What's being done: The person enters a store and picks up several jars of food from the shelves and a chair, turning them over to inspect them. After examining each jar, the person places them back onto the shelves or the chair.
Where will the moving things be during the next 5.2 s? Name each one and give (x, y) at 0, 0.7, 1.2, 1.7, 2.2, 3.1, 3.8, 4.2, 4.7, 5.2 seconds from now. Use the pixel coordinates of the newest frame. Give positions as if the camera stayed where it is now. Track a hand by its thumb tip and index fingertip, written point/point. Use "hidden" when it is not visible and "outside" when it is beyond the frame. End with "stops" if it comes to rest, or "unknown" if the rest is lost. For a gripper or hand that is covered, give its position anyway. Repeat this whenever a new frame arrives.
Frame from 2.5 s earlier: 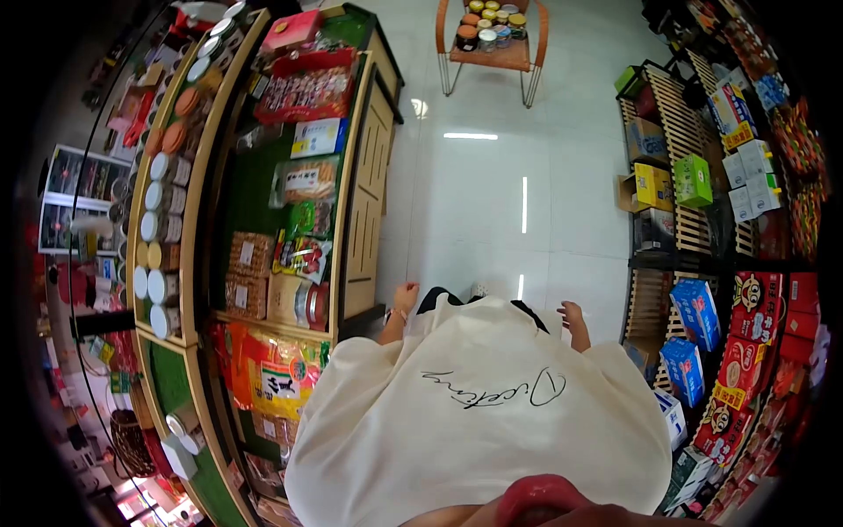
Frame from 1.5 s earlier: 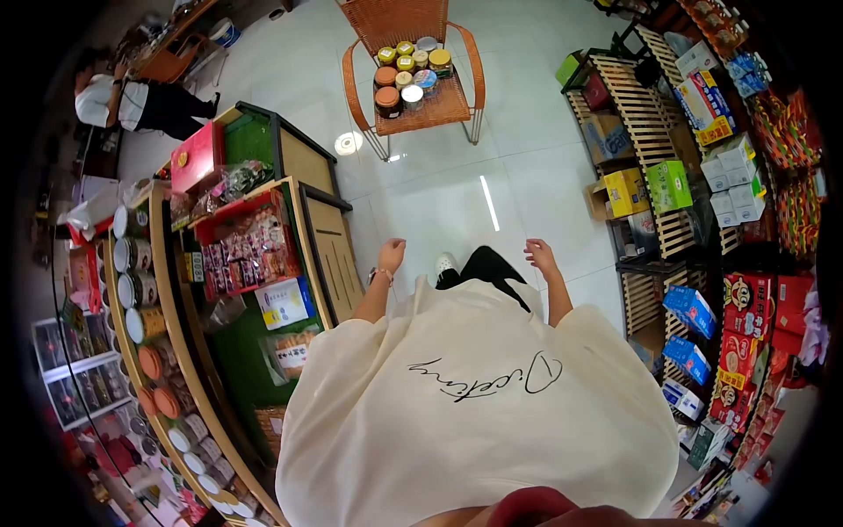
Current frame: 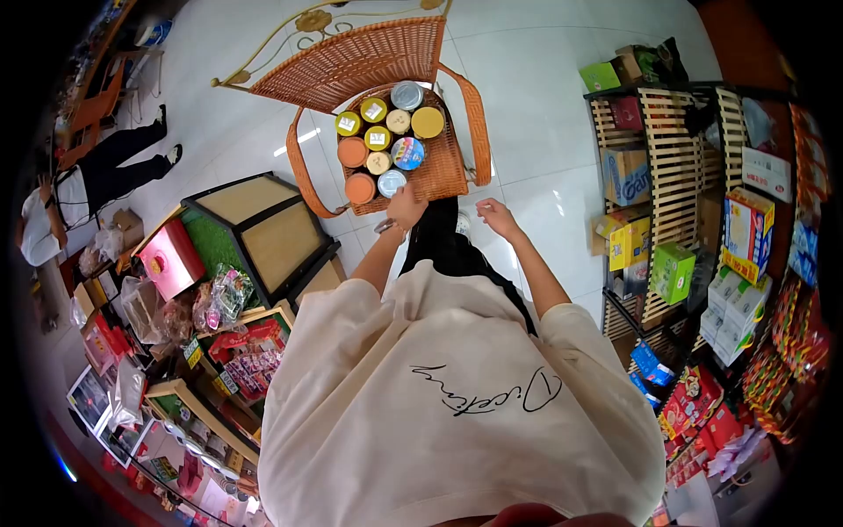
clear nut jar with yellow lid and green label: (427, 123) (434, 123) (434, 120) (423, 124) (456, 204) (514, 454) (568, 476) (537, 500) (507, 519) outside
left hand: (426, 201)/(415, 185) (426, 131)/(432, 100) (428, 133)/(427, 91) (418, 148)/(409, 80) (508, 250)/(374, 221) (545, 468)/(491, 482) (582, 484)/(568, 489) (547, 504)/(541, 506) (515, 522)/(511, 516) outside/(496, 526)
right hand: (479, 208)/(478, 204) (440, 123)/(441, 118) (436, 115)/(450, 108) (429, 123)/(425, 95) (487, 184)/(436, 168) (545, 447)/(484, 451) (574, 478)/(552, 474) (536, 507)/(523, 500) (506, 525)/(493, 520) outside

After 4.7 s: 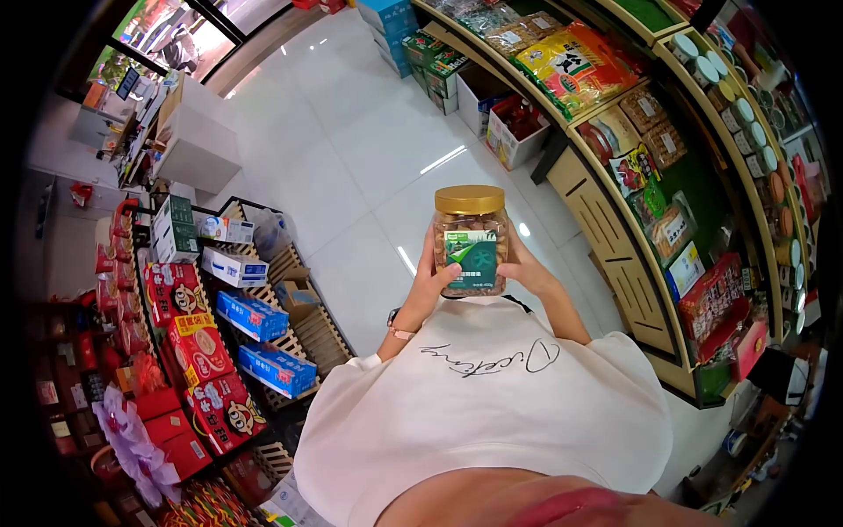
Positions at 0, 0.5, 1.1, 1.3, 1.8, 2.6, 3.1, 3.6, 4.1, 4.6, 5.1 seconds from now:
clear nut jar with yellow lid and green label: (470, 240) (411, 75) (429, 13) outside outside outside outside outside outside outside hidden
left hand: (460, 266)/(442, 220) (402, 84)/(398, 73) (418, 14)/(419, 14) outside outside outside outside (514, 35)/(523, 34) (498, 143)/(501, 150) (534, 156)/(540, 156) (606, 263)/(608, 265)
right hand: (495, 272)/(494, 206) (424, 84)/(438, 66) (440, 18)/(447, 20) (456, 4)/(463, 6) outside outside outside (434, 115)/(428, 124) (391, 193)/(389, 196) (422, 216)/(421, 217) (520, 322)/(515, 324)

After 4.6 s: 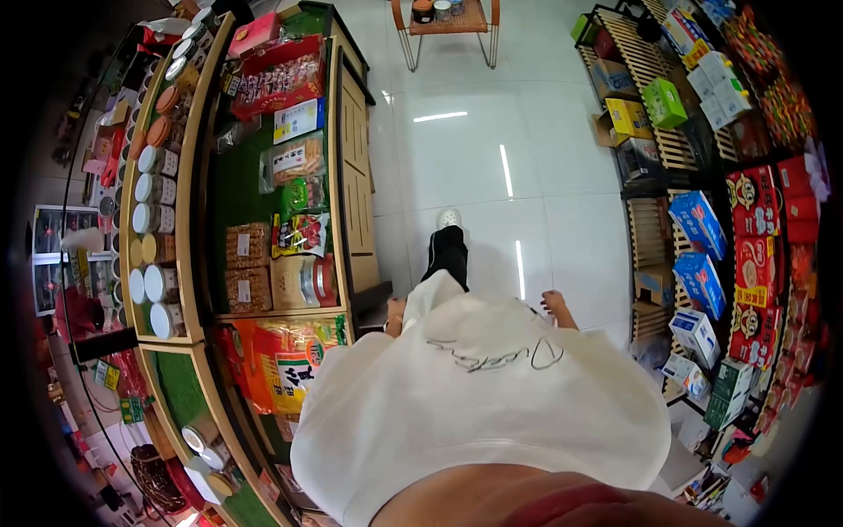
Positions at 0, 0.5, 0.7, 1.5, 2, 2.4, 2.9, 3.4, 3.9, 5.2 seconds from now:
left hand: (402, 299)/(394, 297) (388, 160)/(385, 159) (398, 135)/(394, 136) (432, 30)/(428, 32) (418, 3)/(413, 4) outside outside outside outside outside
right hand: (541, 293)/(541, 294) (507, 147)/(510, 149) (522, 167)/(526, 170) (500, 30)/(504, 34) (490, 31)/(496, 34) outside outside outside outside outside

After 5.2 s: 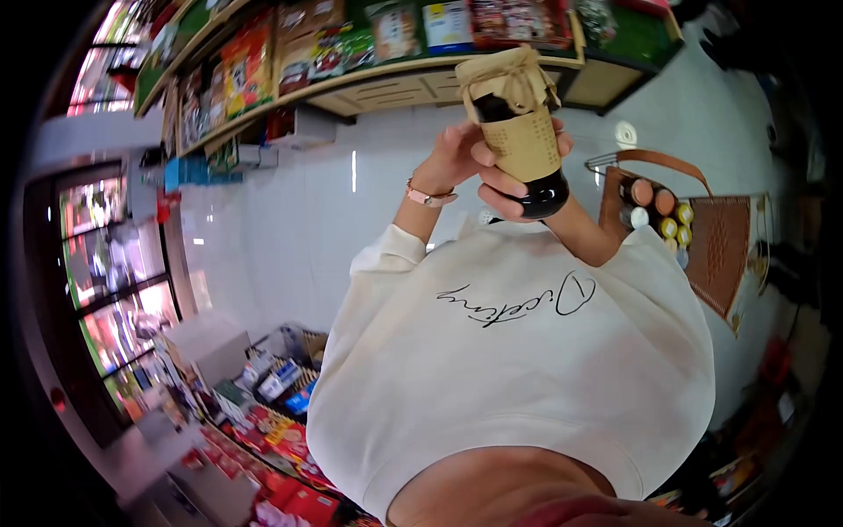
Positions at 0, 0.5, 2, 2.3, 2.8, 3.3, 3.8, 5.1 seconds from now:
dark jar with kraft paper cover and label: (516, 134) (291, 170) (145, 155) (145, 129) (157, 44) (185, 29) stops
left hand: (452, 126)/(524, 108) (252, 190)/(291, 136) (135, 167)/(127, 165) (130, 139)/(121, 132) (144, 55)/(139, 45) (179, 34)/(179, 20) (180, 39)/(181, 23) (216, 111)/(224, 101)
right hand: (571, 144)/(494, 155) (308, 152)/(261, 197) (145, 172)/(146, 156) (149, 140)/(151, 120) (159, 58)/(163, 37) (197, 39)/(198, 25) (201, 57)/(199, 50) (317, 158)/(324, 161)

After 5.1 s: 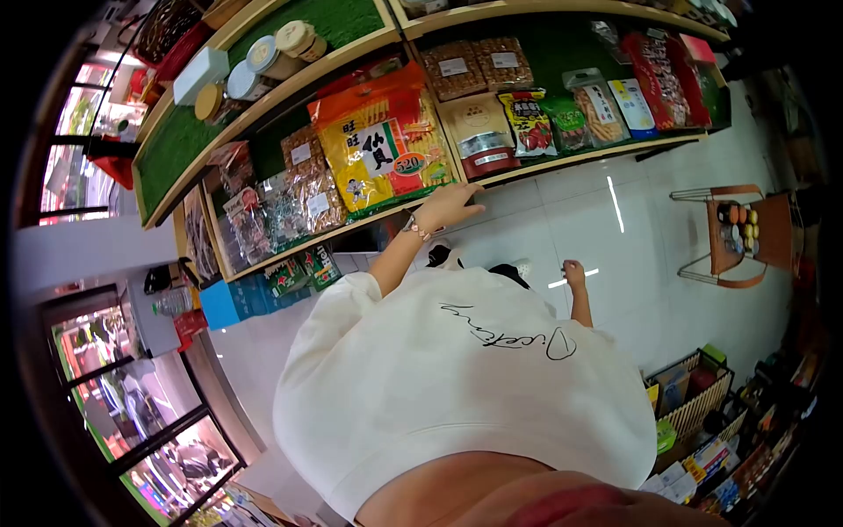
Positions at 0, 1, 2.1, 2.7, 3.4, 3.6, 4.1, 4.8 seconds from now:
dark jar with orange lid: hidden (727, 214) (727, 214) (727, 214) (727, 216) (728, 217) (757, 223) (749, 277)
left hand: (480, 210)/(478, 191) (650, 297)/(653, 286) (698, 198)/(692, 199) (725, 209)/(719, 204) (734, 223)/(740, 219) (737, 223)/(742, 216) (768, 231)/(773, 218) (773, 298)/(776, 271)
right hand: (563, 261)/(564, 261) (586, 367)/(583, 367) (705, 280)/(701, 281) (720, 281)/(716, 283) (737, 225)/(736, 225) (738, 225)/(735, 225) (768, 229)/(764, 221) (767, 278)/(747, 270)

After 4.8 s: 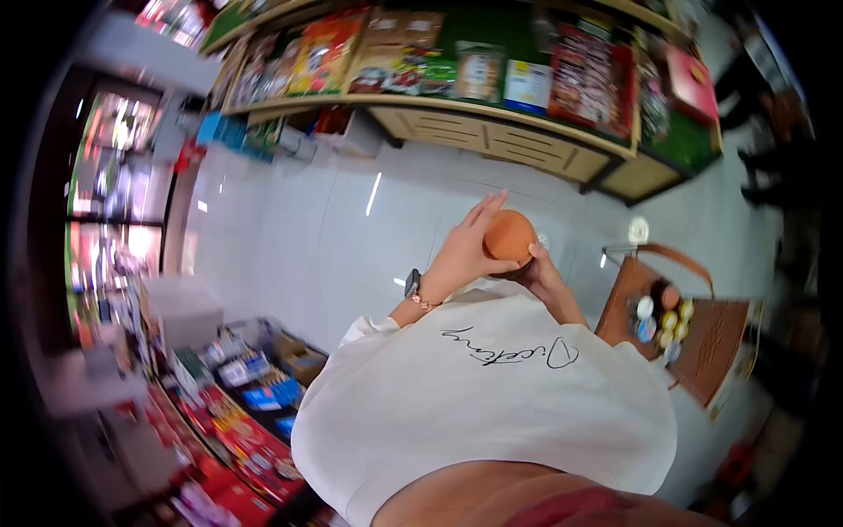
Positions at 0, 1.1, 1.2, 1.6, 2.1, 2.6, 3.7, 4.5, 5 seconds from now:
dark jar with orange lid: (510, 241) (290, 150) (279, 153) (219, 136) (228, 103) (216, 76) (249, 8) stops
left hand: (515, 271)/(507, 197) (276, 145)/(262, 138) (265, 148)/(254, 143) (206, 132)/(196, 129) (208, 104)/(204, 94) (202, 75)/(197, 67) (243, 15)/(237, 7) (230, 19)/(236, 3) (230, 19)/(240, 2)
right hand: (532, 245)/(511, 229) (267, 125)/(286, 130) (253, 129)/(273, 134) (201, 119)/(211, 121) (216, 87)/(223, 94) (217, 50)/(214, 62) (235, 7)/(242, 4) (241, 2)/outside (240, 3)/outside

